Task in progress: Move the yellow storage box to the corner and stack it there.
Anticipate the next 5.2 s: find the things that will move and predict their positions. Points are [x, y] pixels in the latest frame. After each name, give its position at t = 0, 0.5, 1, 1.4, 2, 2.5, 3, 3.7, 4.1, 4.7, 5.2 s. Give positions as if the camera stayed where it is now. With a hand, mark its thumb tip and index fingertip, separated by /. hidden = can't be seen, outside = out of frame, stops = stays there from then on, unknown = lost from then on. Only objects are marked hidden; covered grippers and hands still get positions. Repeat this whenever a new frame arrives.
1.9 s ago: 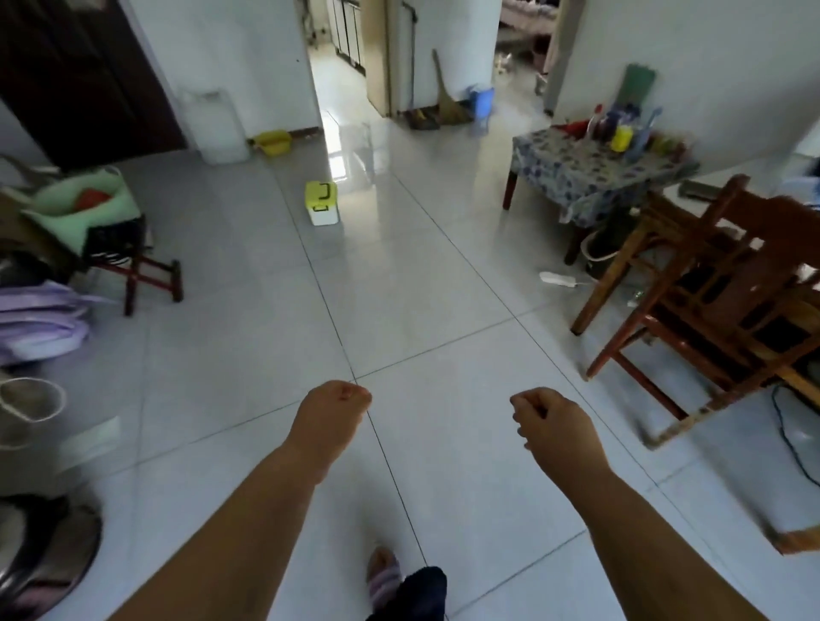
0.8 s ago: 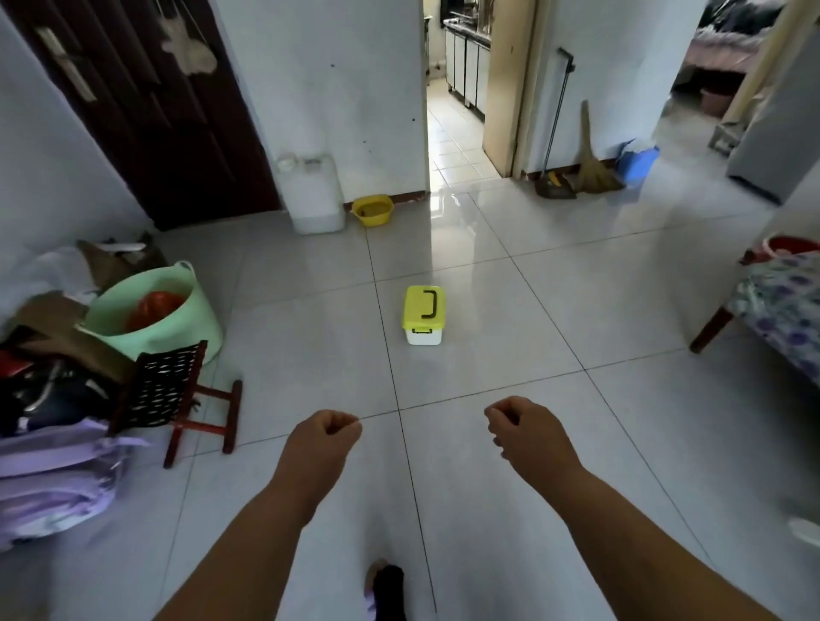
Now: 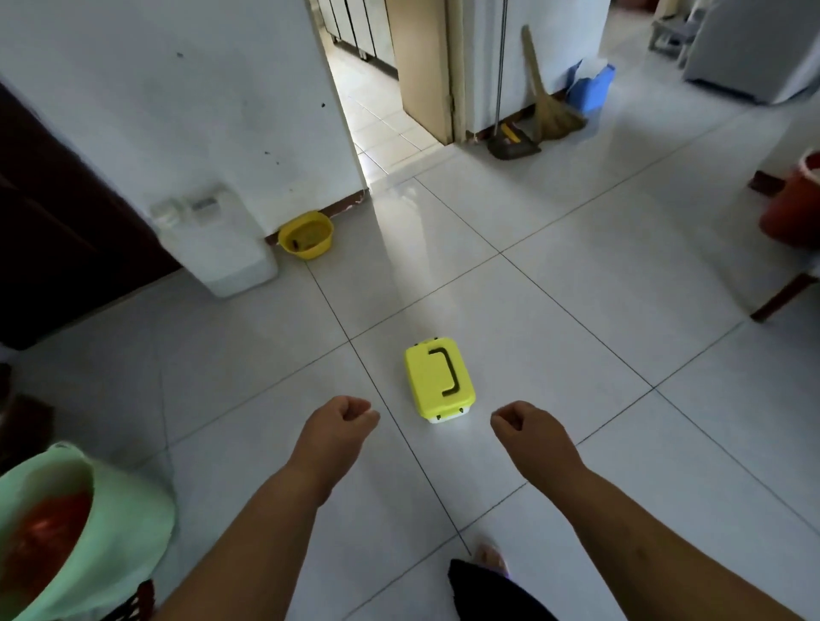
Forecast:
yellow-lidded storage box: [439, 379] [439, 379] [439, 379] [440, 381] [445, 382] [536, 394] outside hidden hidden hidden hidden
left hand: [375, 411]/[369, 404] [382, 313]/[377, 309] [410, 349]/[405, 338] [428, 355]/[421, 345] [431, 357]/[425, 341] [520, 353]/[511, 328] outside unknown
right hand: [493, 418]/[491, 421] [445, 343]/[454, 347] [423, 379]/[442, 394] [431, 396]/[449, 417] [443, 398]/[458, 414] [537, 424]/[555, 448] outside unknown

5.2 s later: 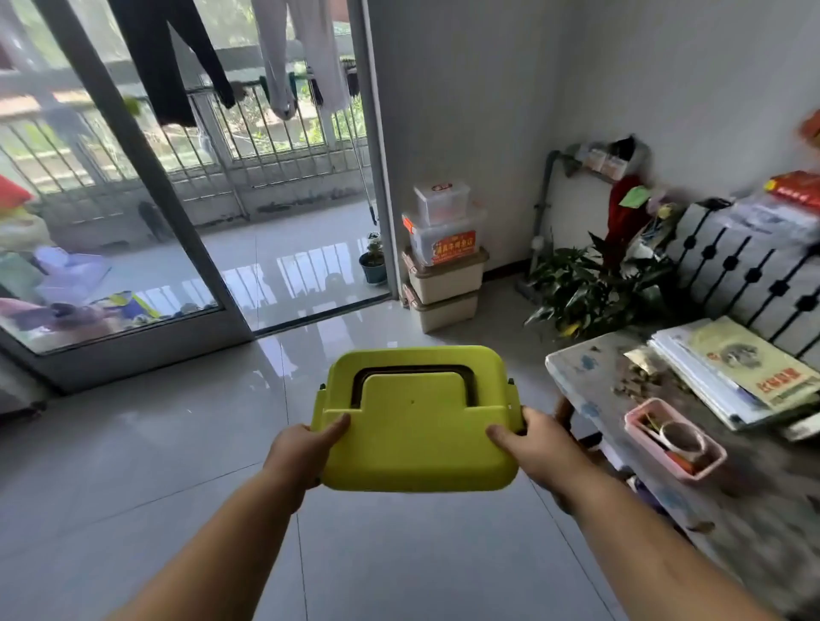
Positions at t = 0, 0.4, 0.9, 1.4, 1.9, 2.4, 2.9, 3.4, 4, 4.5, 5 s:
yellow-lidded storage box: [418, 417] [421, 282] [431, 213] [406, 203] [402, 212] [403, 219] [403, 219] [417, 206] [446, 186] [445, 189] [446, 171]
small clear box with red label: [442, 201] [442, 201] [442, 201] [442, 201] [442, 201] [442, 201] [447, 196] [464, 161] [479, 134] [450, 147] [445, 149]
left hand: [350, 415]/[332, 440] [358, 269]/[360, 295] [383, 205]/[387, 218] [385, 197]/[379, 212] [379, 202]/[376, 212] [381, 203]/[378, 217] [382, 202]/[379, 216] [396, 192]/[396, 203] [429, 172]/[421, 188] [416, 174]/[418, 186] [413, 147]/[415, 162]
right hand: [486, 423]/[494, 414] [467, 267]/[474, 269] [466, 195]/[470, 200] [435, 178]/[439, 181] [429, 184]/[432, 191] [440, 185]/[445, 196] [446, 187]/[451, 197] [464, 158]/[462, 162] [481, 137]/[480, 137] [454, 146]/[454, 150] [470, 137]/[471, 152]

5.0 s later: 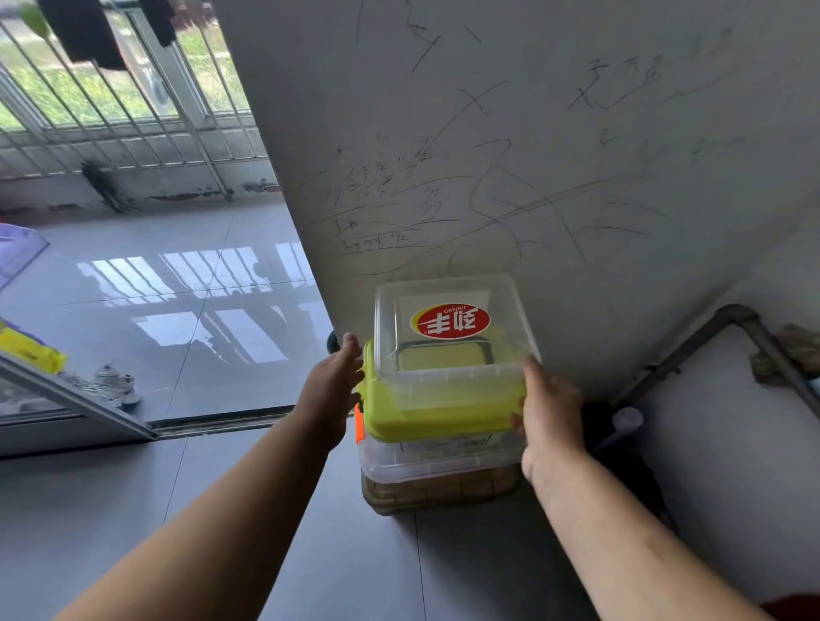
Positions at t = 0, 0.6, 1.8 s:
left hand: [356, 339]/[366, 354] [360, 336]/[377, 359] [354, 358]/[371, 396]
right hand: [526, 351]/[522, 374] [546, 363]/[517, 379] [523, 391]/[514, 391]

